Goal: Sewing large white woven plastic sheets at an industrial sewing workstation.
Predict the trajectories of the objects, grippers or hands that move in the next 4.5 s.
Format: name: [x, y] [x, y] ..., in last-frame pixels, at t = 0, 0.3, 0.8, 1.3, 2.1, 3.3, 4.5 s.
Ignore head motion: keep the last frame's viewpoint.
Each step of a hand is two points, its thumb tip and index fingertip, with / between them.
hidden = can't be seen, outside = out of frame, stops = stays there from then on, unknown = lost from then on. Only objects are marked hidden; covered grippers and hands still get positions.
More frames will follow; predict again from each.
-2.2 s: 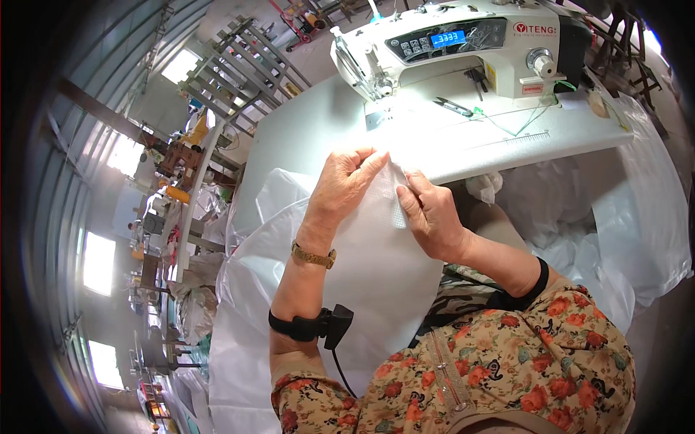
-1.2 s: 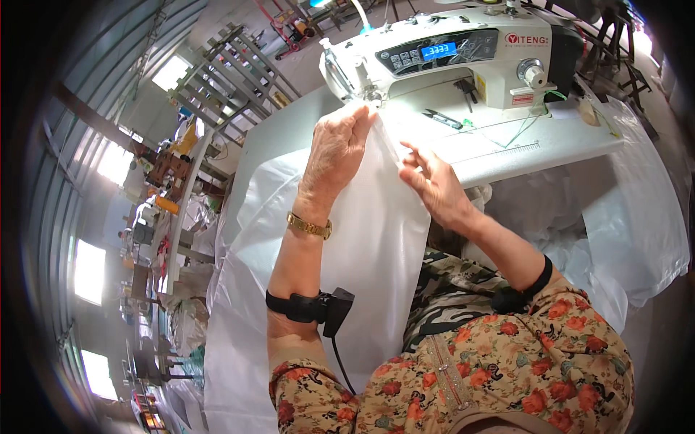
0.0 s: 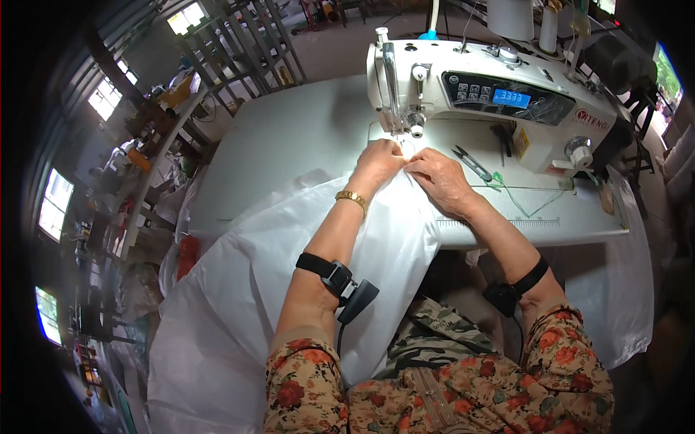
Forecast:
large white woven plastic sheet: [271, 282] [271, 288] [270, 283] [288, 256] [291, 240] [301, 265] [318, 258]
left hand: [406, 163]/[395, 163] [406, 168]/[397, 162] [407, 212]/[399, 175] [406, 199]/[398, 173] [402, 183]/[395, 167] [395, 293]/[375, 254] [252, 334]/[258, 337]
right hand: [416, 173]/[411, 170] [410, 179]/[406, 174] [402, 176]/[402, 167] [405, 171]/[403, 163] [406, 136]/[402, 133] [443, 223]/[435, 215] [441, 315]/[443, 319]

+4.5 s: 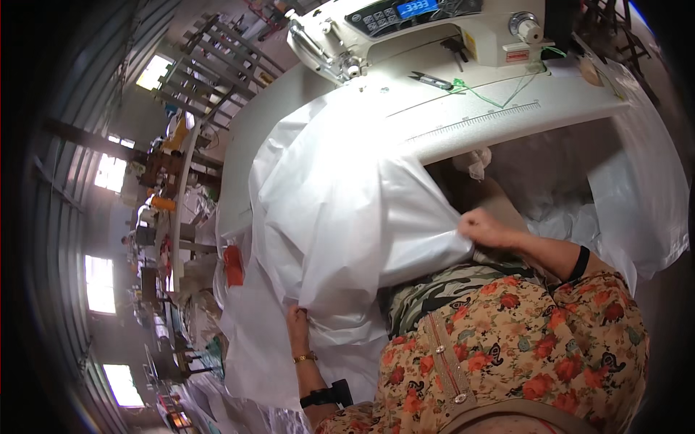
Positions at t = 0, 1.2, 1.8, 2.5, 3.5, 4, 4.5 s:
large white woven plastic sheet: [331, 217] [325, 229] [318, 239] [308, 243] [319, 256] [320, 261] [325, 253]
left hand: [300, 310]/[306, 310] [363, 322]/[358, 318] [223, 250]/[233, 255] [215, 234]/[224, 244] [319, 312]/[316, 301] [380, 306]/[376, 293] [385, 315]/[386, 304]
right hand: [456, 234]/[461, 239] [373, 362]/[380, 348] [355, 141]/[352, 140] [351, 219]/[352, 228] [379, 281]/[381, 284] [387, 312]/[393, 304] [392, 324]/[388, 318]

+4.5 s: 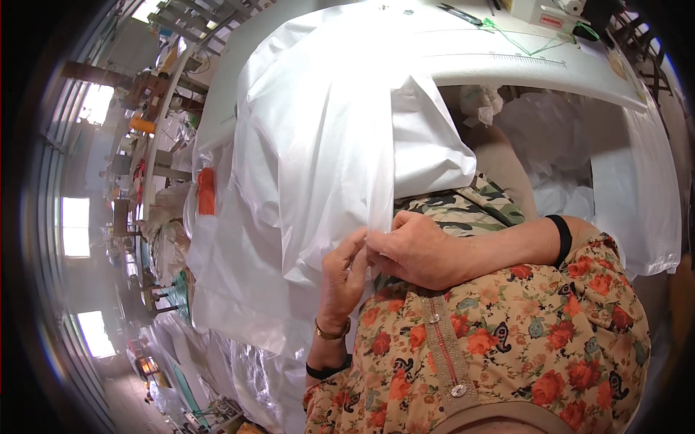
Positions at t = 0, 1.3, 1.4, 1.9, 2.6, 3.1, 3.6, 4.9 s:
large white woven plastic sheet: [309, 163] [297, 175] [297, 177] [304, 178] [295, 150] [294, 163] [299, 168] [297, 145]
left hand: [368, 249]/[372, 236] [382, 214]/[385, 206] [383, 214]/[387, 206] [391, 204]/[390, 218] [380, 210]/[382, 210] [394, 213]/[387, 216] [440, 211]/[432, 213] [429, 149]/[422, 145]
right hand: [376, 260]/[374, 252] [400, 224]/[402, 221] [400, 227]/[400, 222] [396, 251]/[400, 241] [338, 174]/[327, 157] [393, 38]/[407, 41] [394, 28]/[394, 27] [401, 39]/[403, 32]

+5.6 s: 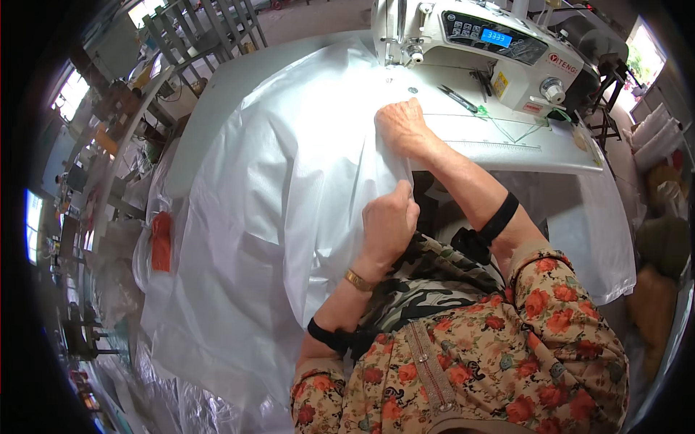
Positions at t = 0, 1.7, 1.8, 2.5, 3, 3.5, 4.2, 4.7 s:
large white woven plastic sheet: [277, 201] [312, 212] [312, 213] [307, 216] [324, 212] [316, 222] [331, 225] [334, 241]
left hand: [412, 199]/[407, 200] [280, 290]/[267, 294] [308, 295]/[289, 296] [345, 327]/[334, 323] [305, 380]/[306, 374] [219, 369]/[226, 371] [363, 344]/[359, 342] [252, 277]/[256, 279]
right hand: [394, 132]/[390, 129] [451, 264]/[441, 249] [461, 228]/[464, 212] [351, 283]/[348, 293] [321, 282]/[310, 286] [358, 323]/[349, 328] [384, 380]/[374, 366] [385, 126]/[380, 134]

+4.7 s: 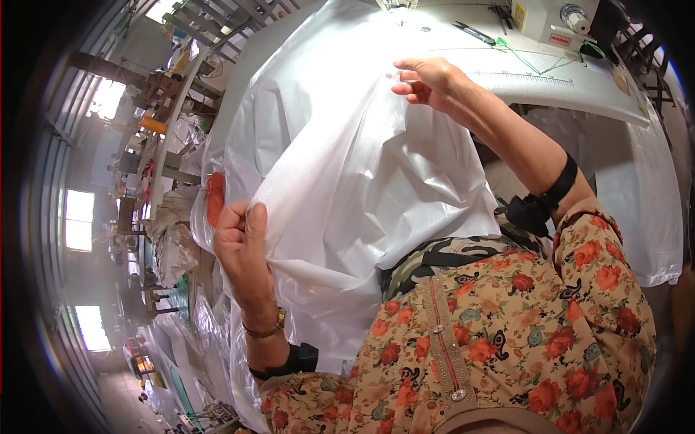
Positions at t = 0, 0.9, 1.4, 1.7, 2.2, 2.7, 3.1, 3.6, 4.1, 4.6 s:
large white woven plastic sheet: [337, 174] [344, 170] [364, 166] [359, 170] [354, 166] [343, 183] [317, 188] [319, 190] [311, 144] [308, 170]
left hand: [254, 205]/[261, 208] [399, 260]/[401, 259] [393, 250]/[396, 249] [380, 254]/[386, 257] [368, 248]/[375, 252] [382, 251]/[386, 250] [400, 259]/[404, 252] [391, 239]/[388, 253] [361, 258]/[364, 257] [413, 264]/[406, 263]
right hand: [390, 64]/[389, 73] [416, 274]/[418, 266] [418, 290]/[421, 282] [495, 140]/[483, 136] [496, 163]/[470, 172] [483, 216]/[497, 217] [413, 264]/[427, 253] [413, 294]/[413, 276] [320, 170]/[316, 149] [417, 90]/[423, 97]

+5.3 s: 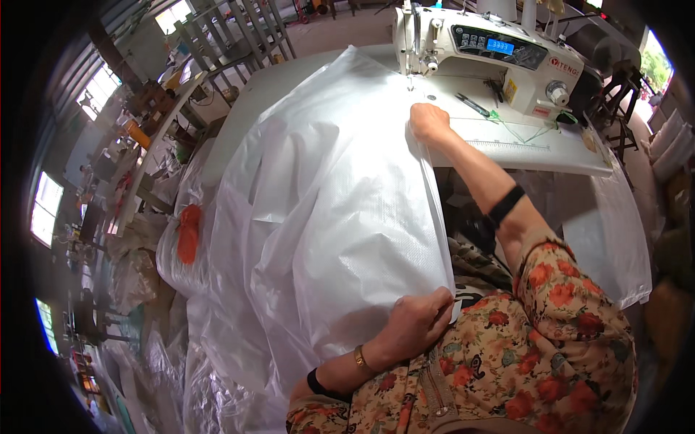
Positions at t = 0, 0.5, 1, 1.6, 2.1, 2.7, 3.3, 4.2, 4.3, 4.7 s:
large white woven plastic sheet: [320, 212] [320, 204] [305, 201] [307, 193] [302, 198] [300, 196] [297, 207] [315, 186] [321, 187] [311, 193]
left hand: [451, 307]/[447, 303] [447, 299]/[442, 296] [441, 254]/[436, 251] [438, 251]/[433, 246] [435, 207]/[429, 203] [434, 206]/[429, 200] [435, 215]/[428, 195] [317, 297]/[300, 287] [360, 290]/[341, 277] [367, 268]/[356, 260]
right hand: [418, 124]/[418, 125] [425, 148]/[424, 145] [411, 118]/[413, 117] [423, 146]/[419, 146] [412, 114]/[414, 111] [421, 135]/[422, 134] [420, 125]/[424, 120] [424, 232]/[421, 242] [423, 225]/[414, 228] [407, 227]/[397, 224]

